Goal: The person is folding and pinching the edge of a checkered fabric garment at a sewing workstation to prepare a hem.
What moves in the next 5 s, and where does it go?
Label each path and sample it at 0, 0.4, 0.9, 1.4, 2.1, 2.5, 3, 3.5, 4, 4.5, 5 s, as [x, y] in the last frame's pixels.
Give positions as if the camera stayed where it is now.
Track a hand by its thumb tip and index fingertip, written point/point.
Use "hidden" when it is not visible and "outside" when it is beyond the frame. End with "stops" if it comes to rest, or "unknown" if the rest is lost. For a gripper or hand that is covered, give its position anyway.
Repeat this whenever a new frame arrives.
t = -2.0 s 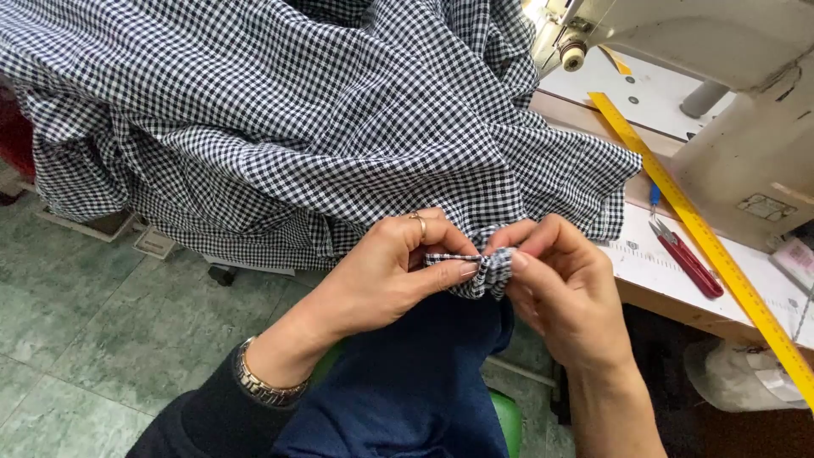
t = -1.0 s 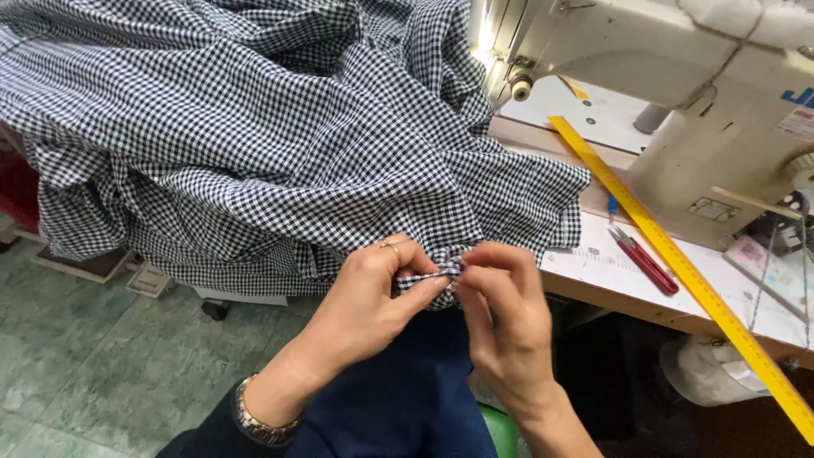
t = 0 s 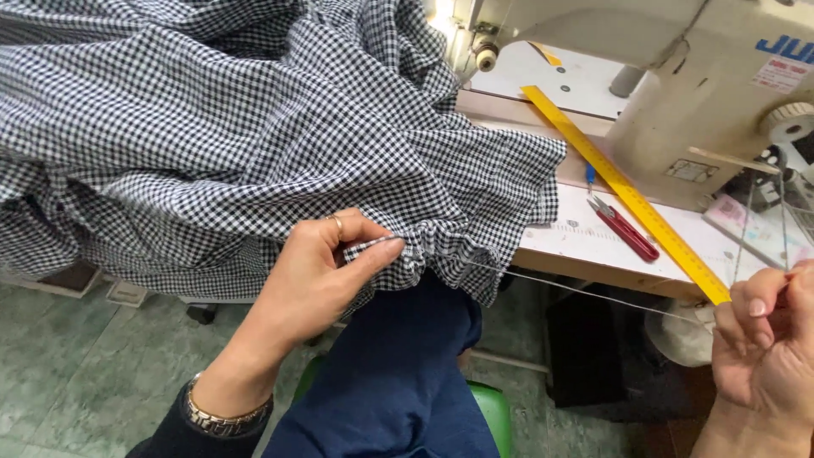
black-and-white checkered garment: [267, 153] [289, 144] [293, 133] [291, 141] [282, 133] [263, 142] [267, 154] [268, 156] [270, 153] [259, 156] [249, 155]
needle with white thread: [617, 300] [640, 296] [706, 297] [631, 370] hidden hidden hidden hidden hidden hidden hidden
left hand: [400, 244]/[399, 257] [414, 211]/[413, 221] [418, 201]/[417, 209] [416, 203]/[418, 206] [411, 217]/[406, 221] [499, 273]/[472, 211] [463, 246]/[458, 248] [421, 249]/[423, 258] [438, 238]/[439, 250] [436, 252]/[436, 257] [367, 232]/[371, 233]
right hand: [801, 271]/[792, 276] outside outside outside [502, 248]/[498, 237] [494, 229]/[491, 227] [561, 187]/[558, 183] [576, 186]/[575, 159] [529, 275]/[504, 252] [472, 282]/[468, 282] [454, 256]/[456, 262]

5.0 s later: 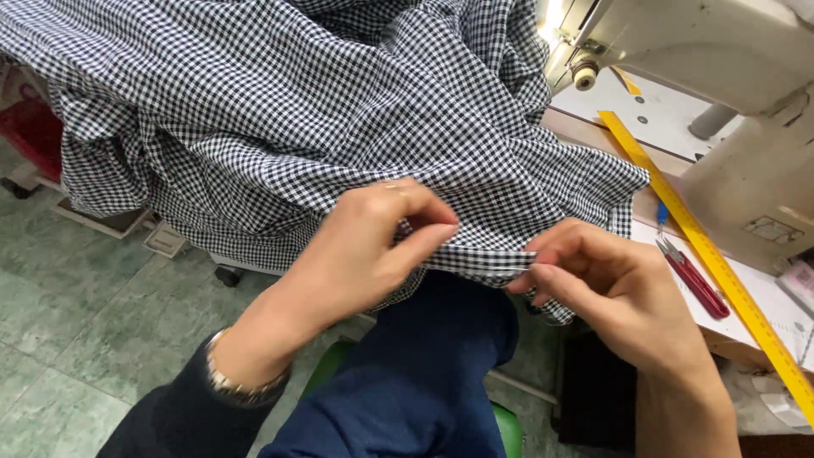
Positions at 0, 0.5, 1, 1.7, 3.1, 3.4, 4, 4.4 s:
left hand: [452, 232]/[453, 233] [409, 238]/[407, 216] [420, 253]/[400, 203] [394, 204]/[406, 189] [398, 211]/[407, 213] [392, 216]/[400, 223] [392, 220]/[405, 228] [390, 232]/[405, 227]
right hand: [533, 272]/[533, 279] [562, 265]/[556, 263] [584, 253]/[583, 262] [591, 247]/[590, 253] [601, 251]/[599, 256] [595, 261]/[596, 269] [594, 274]/[594, 279] [594, 272]/[593, 276]

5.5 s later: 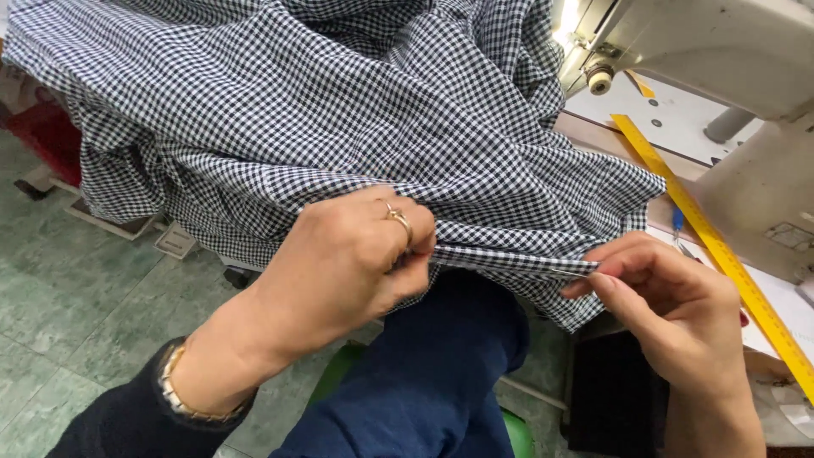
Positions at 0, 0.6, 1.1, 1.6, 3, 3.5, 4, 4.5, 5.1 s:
left hand: [415, 247]/[410, 259] [476, 262]/[475, 256] [494, 264]/[476, 273] [488, 265]/[477, 270] [479, 264]/[471, 271] [472, 269]/[469, 277] [460, 265]/[450, 274] [446, 269]/[443, 273] [445, 263]/[438, 267]
right hand: [596, 281]/[598, 287] [583, 278]/[577, 276] [570, 276]/[570, 284] [563, 270]/[561, 277] [537, 267]/[550, 279] [517, 259]/[537, 273] [518, 255]/[538, 267] [506, 252]/[527, 263] [489, 259]/[508, 271]

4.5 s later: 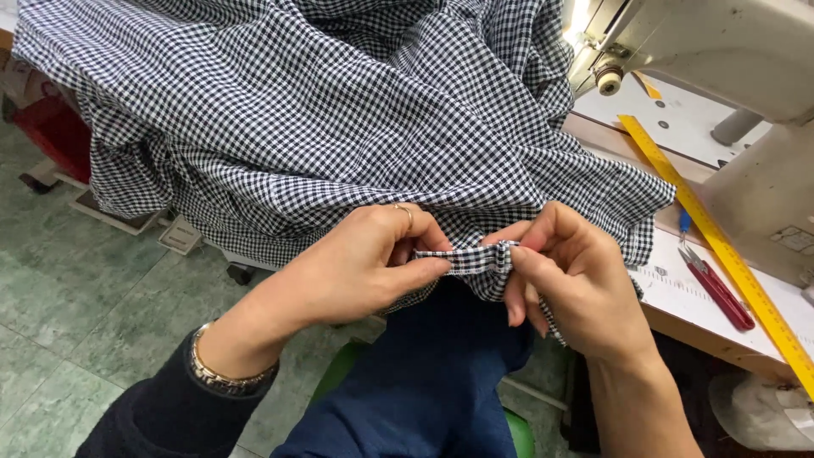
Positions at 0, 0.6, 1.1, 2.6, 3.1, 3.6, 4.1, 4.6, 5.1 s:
black-and-white checkered garment: [369, 140] [364, 143] [362, 141] [390, 131] [389, 130] [373, 130] [368, 132] [371, 133] [379, 133]
left hand: [451, 265]/[448, 269] [449, 259]/[442, 262] [429, 264]/[434, 256] [259, 51]/outside [194, 93]/[157, 72] [217, 195]/[190, 176] [157, 211]/[137, 151] [166, 223]/[151, 157] [186, 230]/[191, 183]
right hand: [511, 248]/[532, 259] [494, 255]/[513, 267] [491, 246]/[508, 258] [753, 160]/[766, 177] [682, 175]/[687, 191] [682, 172]/[688, 181] [671, 175]/[675, 192] [638, 186]/[637, 163] [664, 186]/[670, 201]

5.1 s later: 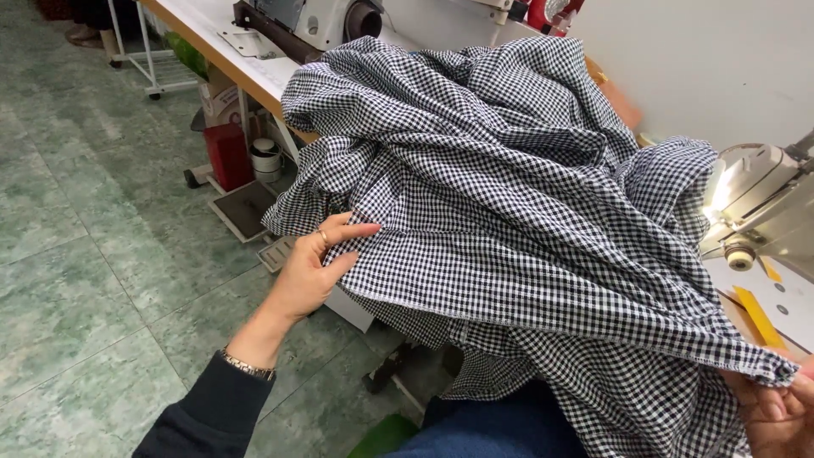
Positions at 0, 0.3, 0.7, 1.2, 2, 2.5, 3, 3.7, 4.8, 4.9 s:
black-and-white checkered garment: [509, 229] [507, 228] [501, 225] [495, 211] [530, 210] [531, 213] [536, 215] [536, 218] [527, 219] [526, 219]
left hand: [354, 257]/[374, 225] [360, 255]/[380, 237] [365, 257]/[373, 234] [563, 337]/[567, 310] [594, 305]/[638, 306] [577, 313]/[631, 306] [571, 310]/[620, 303] [614, 332]/[641, 326] [588, 333]/[617, 341] [589, 333]/[614, 344]
right hand: [779, 366]/[784, 385] [780, 364]/[782, 379] [783, 377]/[793, 388] [789, 371]/[802, 384] [798, 390]/[813, 407] [788, 392]/[803, 408] [773, 400]/[783, 412] [768, 403]/[775, 416] [760, 406]/[767, 417] [759, 405]/[765, 416]

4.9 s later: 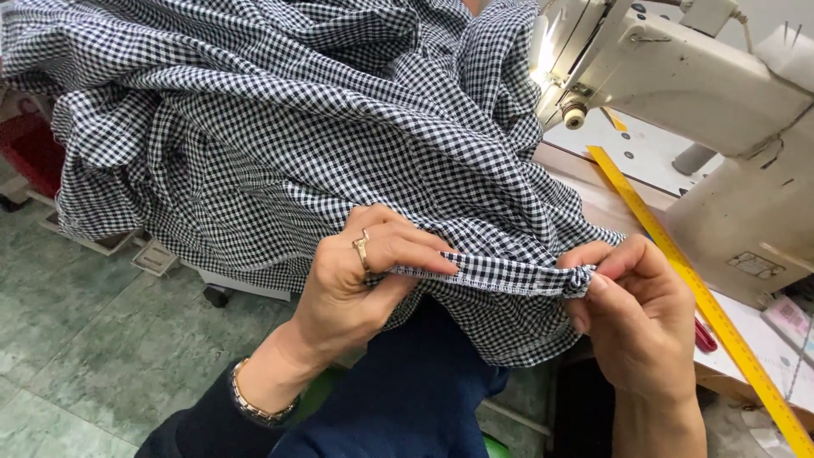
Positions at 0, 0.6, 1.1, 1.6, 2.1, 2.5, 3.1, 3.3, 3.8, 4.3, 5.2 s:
left hand: [428, 264]/[446, 270] [417, 271]/[448, 267] [449, 268]/[443, 249] [444, 267]/[433, 269] [467, 277]/[481, 264] [475, 278]/[477, 276] [477, 282]/[468, 289] [480, 284]/[461, 289] [477, 292]/[468, 291] [466, 289]/[470, 289] [464, 285]/[462, 287]
right hand: [593, 279]/[600, 286] [591, 278]/[600, 287] [593, 277]/[600, 284] [580, 275]/[591, 283] [556, 269]/[565, 280] [543, 271]/[555, 281] [534, 276]/[550, 286] [532, 280]/[552, 292] [524, 282]/[540, 298] [511, 277]/[522, 286] [588, 318]/[586, 316]

